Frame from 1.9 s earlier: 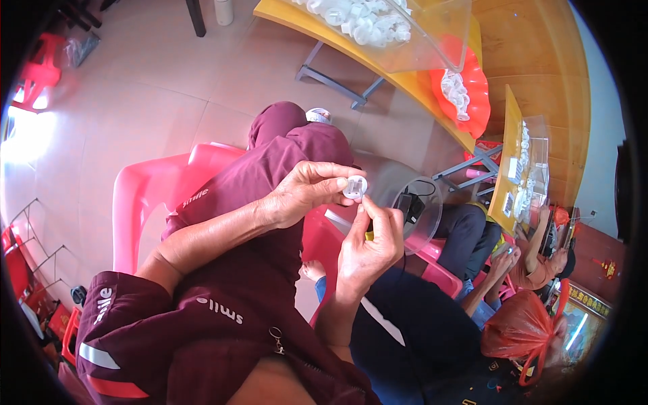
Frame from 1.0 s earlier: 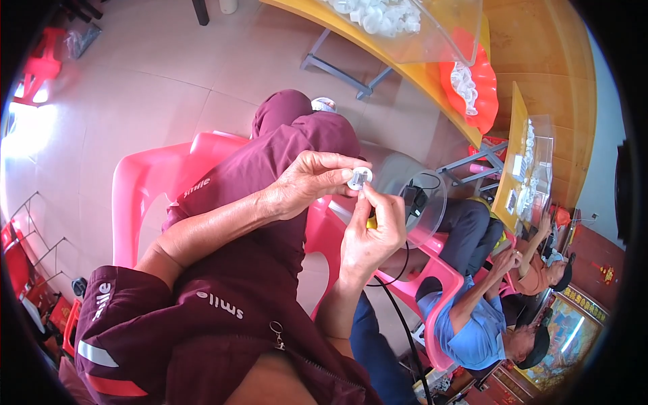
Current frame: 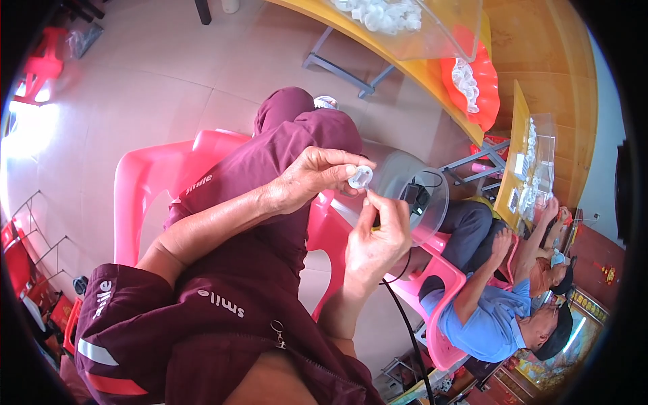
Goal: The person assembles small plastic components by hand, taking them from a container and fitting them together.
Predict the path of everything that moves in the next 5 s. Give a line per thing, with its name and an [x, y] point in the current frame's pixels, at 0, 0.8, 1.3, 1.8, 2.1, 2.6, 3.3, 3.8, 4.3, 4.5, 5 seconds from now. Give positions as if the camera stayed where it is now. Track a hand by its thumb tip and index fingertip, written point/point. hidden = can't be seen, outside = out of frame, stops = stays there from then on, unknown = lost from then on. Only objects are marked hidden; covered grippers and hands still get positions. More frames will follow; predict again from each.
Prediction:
round white plastic housing: [360, 177] [346, 178] [343, 182] [343, 185] [343, 184] [337, 184] [342, 186] [337, 188] [330, 181] [329, 180] [331, 186]
yellow-handled screwdriver: [376, 223] [364, 216] [363, 227] [383, 254] [381, 255] [379, 261] [371, 261] [370, 257] [357, 213] [355, 214] hidden
small metal insert: [362, 179] [348, 180] [345, 184] [343, 184] [341, 184] [339, 185] hidden hidden [330, 183] [329, 182] [334, 187]
left hand: [354, 173]/[370, 167] [352, 153]/[357, 186] [350, 155]/[346, 190] [350, 162]/[345, 189] [349, 160]/[343, 191] [342, 151]/[348, 193] [345, 162]/[341, 188] [351, 165]/[331, 192] [343, 151]/[338, 199] [337, 143]/[339, 194] [339, 153]/[340, 195]
right hand: [371, 202]/[372, 192] [357, 193]/[359, 181] [359, 197]/[358, 187] [350, 203]/[349, 193] [348, 204]/[345, 191] [354, 201]/[353, 189] [347, 206]/[342, 195] [340, 208]/[334, 202] [359, 203]/[360, 191] [355, 203]/[356, 192] [346, 209]/[345, 190]

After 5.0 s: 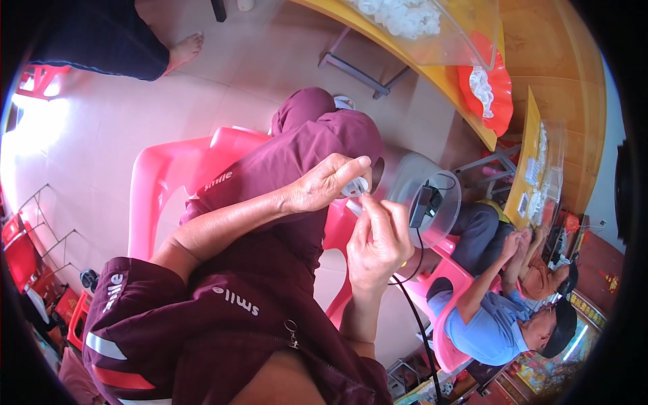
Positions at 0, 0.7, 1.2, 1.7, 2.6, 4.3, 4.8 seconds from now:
yellow-handled screwdriver: hidden hidden [400, 261] [401, 263] [389, 265] stops
right hand: [368, 210]/[369, 192] [364, 212]/[365, 194] [360, 212]/[359, 200] [372, 207]/[368, 192] [367, 206]/[364, 191] [359, 206]/[356, 197] [372, 208]/[368, 192]

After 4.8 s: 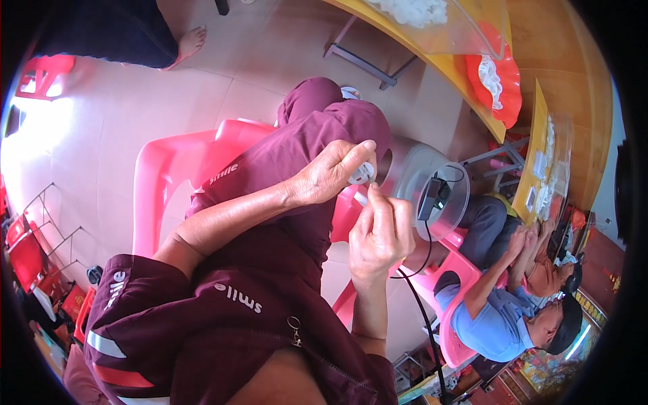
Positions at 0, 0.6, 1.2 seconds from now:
left hand: [372, 141]/[367, 183] [376, 151]/[361, 183] [384, 147]/[370, 186]
right hand: [380, 200]/[376, 184] [369, 193]/[365, 187] [392, 198]/[388, 188]

